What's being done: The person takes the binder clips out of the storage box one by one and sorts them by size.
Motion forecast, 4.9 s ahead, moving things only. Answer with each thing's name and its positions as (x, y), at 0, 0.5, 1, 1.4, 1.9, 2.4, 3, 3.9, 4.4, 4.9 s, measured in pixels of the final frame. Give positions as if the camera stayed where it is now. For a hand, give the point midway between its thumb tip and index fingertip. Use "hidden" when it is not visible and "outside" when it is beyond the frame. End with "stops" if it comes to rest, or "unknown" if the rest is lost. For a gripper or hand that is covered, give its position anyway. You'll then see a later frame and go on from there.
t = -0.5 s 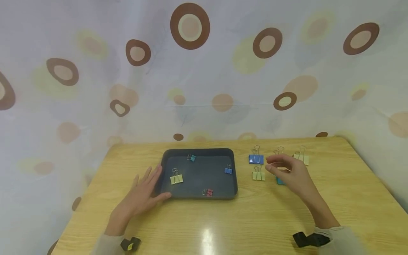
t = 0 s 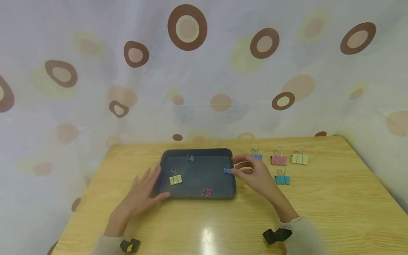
medium yellow binder clip: (175, 179) (175, 179) (175, 179) (175, 179) (173, 181) (177, 179) (191, 175) (216, 178) (242, 181) (270, 180)
right hand: (235, 164) (206, 165) (187, 169) (180, 174) (179, 177) (183, 175) (195, 172) (221, 175) (246, 176) (274, 178)

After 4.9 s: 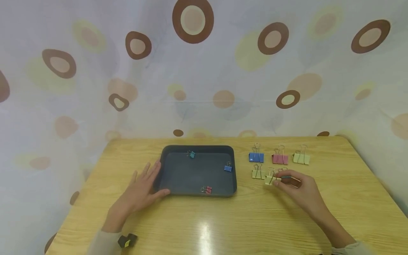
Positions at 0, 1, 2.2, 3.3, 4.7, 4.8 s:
medium yellow binder clip: (272, 180) (307, 179) stops
right hand: (276, 177) (312, 176) (303, 165) (226, 169) (210, 189) (209, 187)

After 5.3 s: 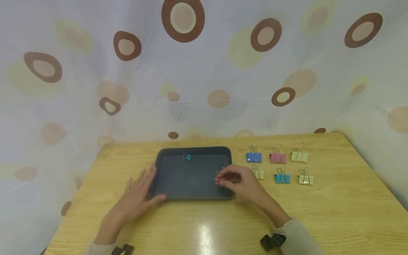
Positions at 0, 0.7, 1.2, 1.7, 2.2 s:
small pink binder clip: (218, 181) (244, 182) (254, 189) (257, 192) (259, 193)
right hand: (221, 179) (247, 180) (258, 184) (260, 188) (263, 186)

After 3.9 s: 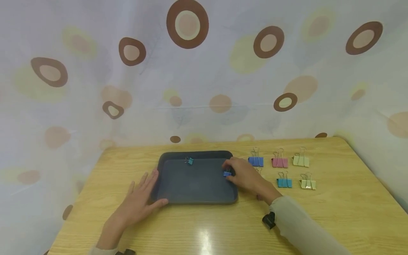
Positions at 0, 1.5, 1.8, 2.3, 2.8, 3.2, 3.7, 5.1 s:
small blue binder clip: (228, 174) (244, 181) (254, 183) (267, 186) (281, 191) (287, 196) (290, 200) hidden
right hand: (228, 172) (245, 180) (255, 181) (271, 183) (285, 187) (290, 193) (292, 197) (252, 173)

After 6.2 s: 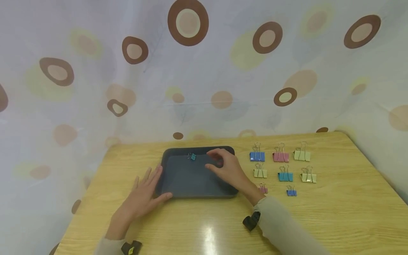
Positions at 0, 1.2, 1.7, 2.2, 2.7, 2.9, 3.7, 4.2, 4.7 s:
small teal binder clip: (193, 157) (191, 159) (191, 163) (195, 163) (201, 165) (205, 167) (230, 177) (252, 183) (275, 190)
right hand: (211, 159) (195, 159) (193, 162) (198, 162) (206, 164) (208, 165) (234, 175) (255, 180) (278, 186)

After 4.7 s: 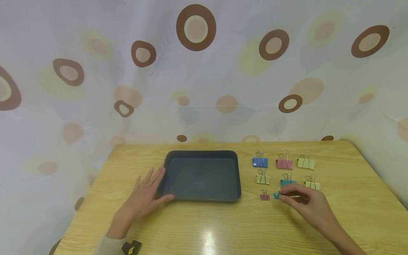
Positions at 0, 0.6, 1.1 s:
small teal binder clip: (277, 196) (298, 197) (312, 198)
right hand: (281, 192) (303, 194) (314, 196)

